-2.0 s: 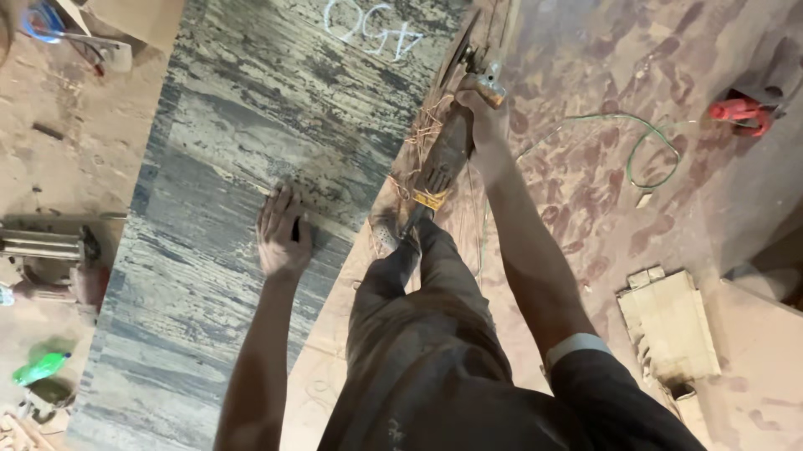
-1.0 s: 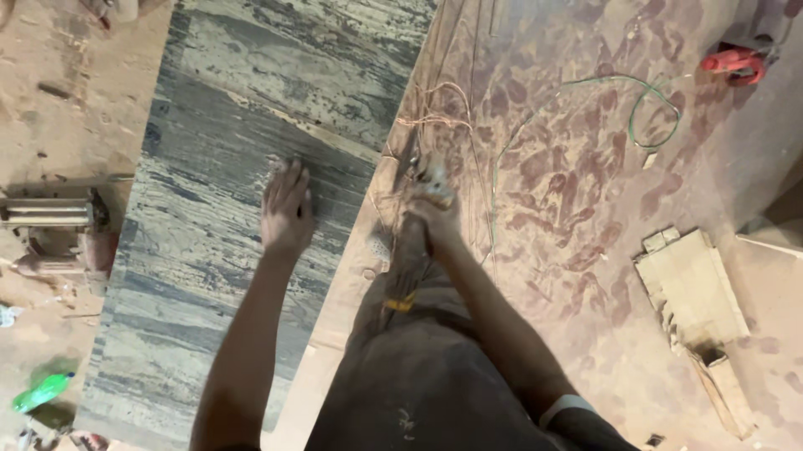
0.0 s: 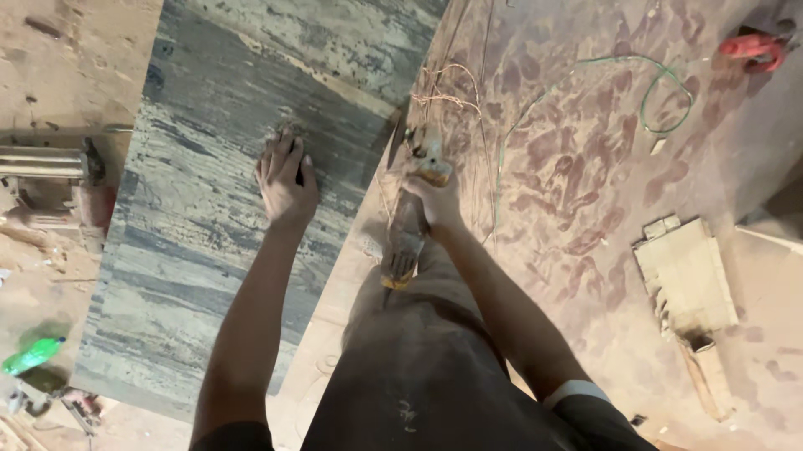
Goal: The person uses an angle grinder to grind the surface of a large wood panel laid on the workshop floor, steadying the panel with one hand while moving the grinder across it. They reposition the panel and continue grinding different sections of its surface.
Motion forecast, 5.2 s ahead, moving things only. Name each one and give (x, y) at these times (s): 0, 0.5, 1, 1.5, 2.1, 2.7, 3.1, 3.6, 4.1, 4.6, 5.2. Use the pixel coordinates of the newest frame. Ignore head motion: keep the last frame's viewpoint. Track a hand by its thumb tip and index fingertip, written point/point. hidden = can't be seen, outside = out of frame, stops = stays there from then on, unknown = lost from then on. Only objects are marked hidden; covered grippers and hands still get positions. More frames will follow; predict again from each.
yellow and brown angle grinder: (413, 208) (416, 235) (436, 130) (398, 246) (430, 150) (384, 276) (397, 219) (359, 312) (395, 231) (387, 244) (341, 363)
left hand: (305, 160)/(300, 142) (283, 222)/(279, 200) (280, 233)/(276, 212) (279, 233)/(274, 213) (280, 233)/(275, 212) (277, 236)/(274, 217) (265, 268)/(258, 250) (264, 269)/(259, 251) (265, 271)/(259, 256) (265, 270)/(261, 255) (259, 268)/(263, 249)
right hand: (407, 179)/(425, 157) (412, 210)/(415, 194) (441, 86)/(448, 72) (390, 225)/(410, 197) (430, 115)/(440, 99) (379, 252)/(400, 226) (398, 188)/(399, 180) (357, 292)/(372, 269) (390, 201)/(393, 188) (386, 218)/(391, 204) (337, 339)/(346, 317)

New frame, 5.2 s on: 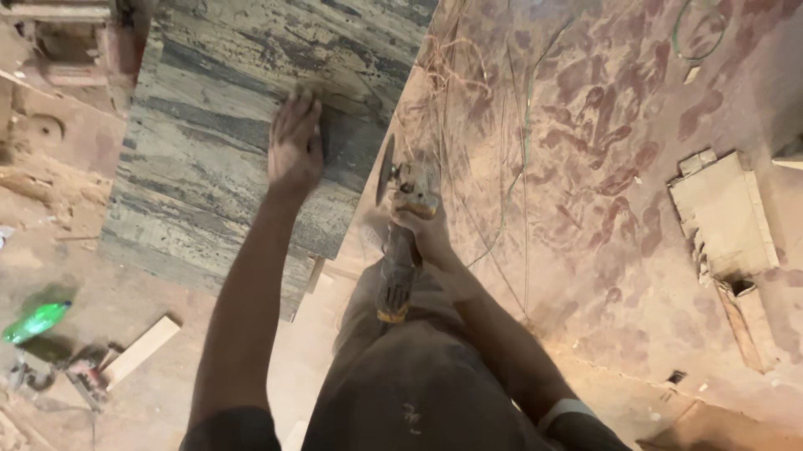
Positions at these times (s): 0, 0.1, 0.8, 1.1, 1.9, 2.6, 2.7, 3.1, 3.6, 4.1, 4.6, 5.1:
yellow and brown angle grinder: (403, 244) (407, 246) (427, 158) (401, 232) (395, 245) (358, 334) (356, 343) (353, 347) (356, 332) (380, 257) (353, 338) (399, 316)
left hand: (312, 127)/(317, 102) (306, 157)/(308, 133) (289, 187)/(287, 163) (291, 183)/(290, 160) (303, 172)/(302, 156) (304, 167)/(301, 147) (303, 170)/(301, 148) (302, 171)/(304, 150) (299, 178)/(302, 159) (296, 183)/(304, 168) (291, 185)/(299, 163) (293, 238)/(279, 219)
right hand: (398, 215)/(405, 194) (405, 214)/(408, 197) (423, 126)/(436, 113) (399, 202)/(417, 177) (399, 220)/(398, 208) (359, 309)/(367, 290) (354, 318)/(358, 305) (353, 317)/(357, 306) (357, 303)/(361, 291) (384, 228)/(383, 214) (353, 311)/(355, 292) (412, 290)/(409, 282)

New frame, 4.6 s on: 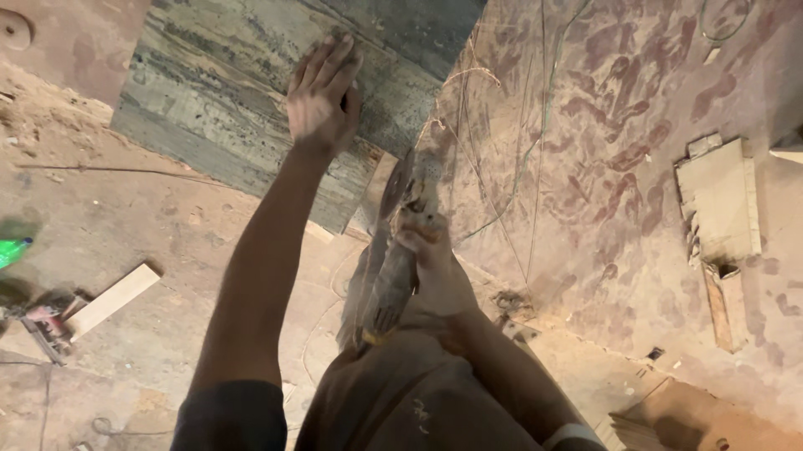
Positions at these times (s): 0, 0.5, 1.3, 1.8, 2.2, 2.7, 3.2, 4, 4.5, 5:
yellow and brown angle grinder: (398, 266) (443, 250) (623, 206) (646, 187) (544, 276) (437, 363) (313, 387) (233, 282) (273, 280) (192, 251)
gray patterned wood panel marked 450: (339, 31) (339, 31) outside outside outside (353, 19) (207, 160) stops
left hand: (344, 82)/(356, 56) (337, 148)/(323, 123) (404, 123)/(415, 130) (369, 228)/(374, 234) (275, 183)/(278, 181) (272, 194)/(274, 192) (233, 231)/(235, 226) (282, 168)/(311, 147) (274, 174)/(303, 153) (270, 173)/(300, 154)
right hand: (400, 236)/(401, 216) (462, 221)/(458, 213) (675, 177)/(658, 178) (700, 157)/(693, 149) (593, 260)/(592, 250) (473, 370)/(475, 357) (340, 401)/(346, 382) (266, 288)/(282, 291) (305, 286)/(323, 293) (228, 251)/(260, 264)

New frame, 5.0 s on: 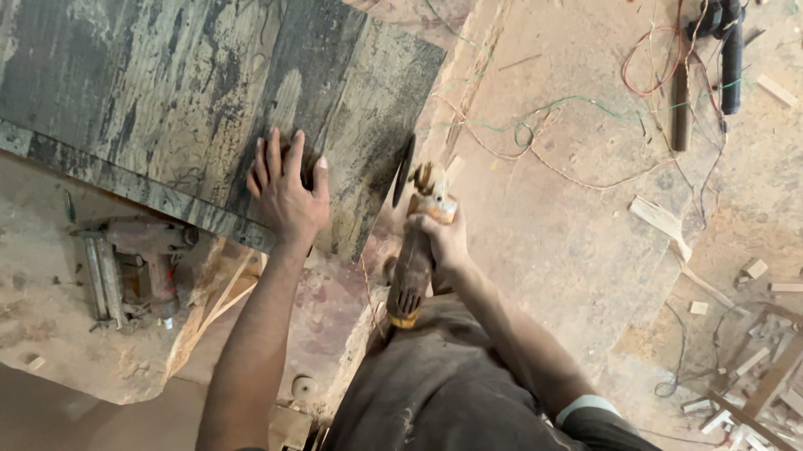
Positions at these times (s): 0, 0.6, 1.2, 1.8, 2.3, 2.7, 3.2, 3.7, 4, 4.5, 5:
yellow and brown angle grinder: (418, 251) (447, 174) (401, 298) (387, 354) (371, 347) (385, 316) (425, 219) (441, 185) (420, 245) (381, 351) (384, 344)
right hand: (416, 217)/(435, 192) (446, 137)/(454, 126) (393, 274)/(414, 245) (385, 327)/(405, 295) (368, 321)/(393, 290) (383, 286)/(407, 259) (425, 186)/(439, 170) (442, 151)/(455, 137) (419, 215)/(442, 189) (373, 330)/(397, 294) (381, 321)/(406, 288)

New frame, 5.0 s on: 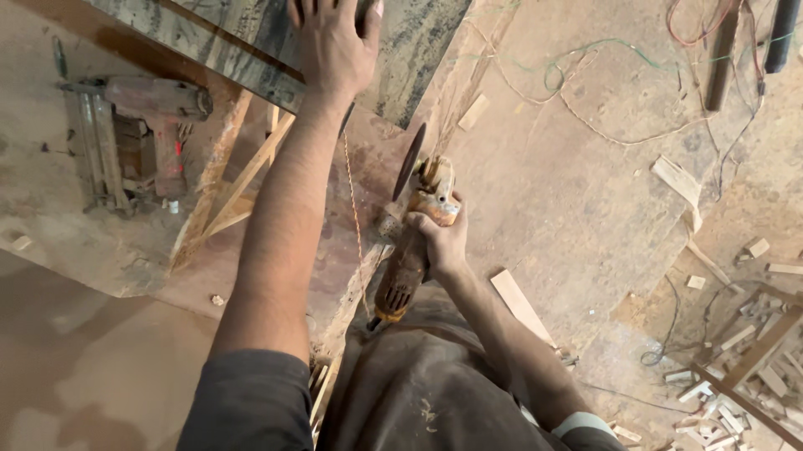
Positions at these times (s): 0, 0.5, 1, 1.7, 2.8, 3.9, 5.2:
yellow and brown angle grinder: (413, 246) (398, 239) (436, 157) outside (480, 81) outside hidden
left hand: (377, 6)/outside (377, 6)/outside (373, 14)/outside (364, 24)/outside (473, 205)/(457, 115) (117, 221)/(96, 230) (426, 29)/outside
right hand: (413, 217)/(440, 188) (397, 220)/(428, 192) (428, 156)/(458, 131) outside (518, 22)/(496, 8) (429, 112)/(430, 103) (662, 57)/(659, 61)

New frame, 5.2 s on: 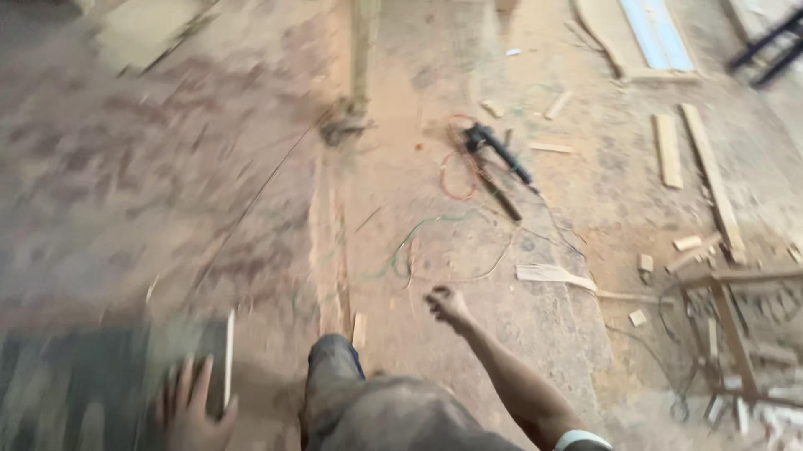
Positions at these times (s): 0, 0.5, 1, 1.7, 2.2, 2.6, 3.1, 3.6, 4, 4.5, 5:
right hand: (419, 291)/(425, 285) (428, 252)/(442, 257) (294, 134)/(307, 129) (55, 118)/(62, 116) outside outside outside outside outside outside outside

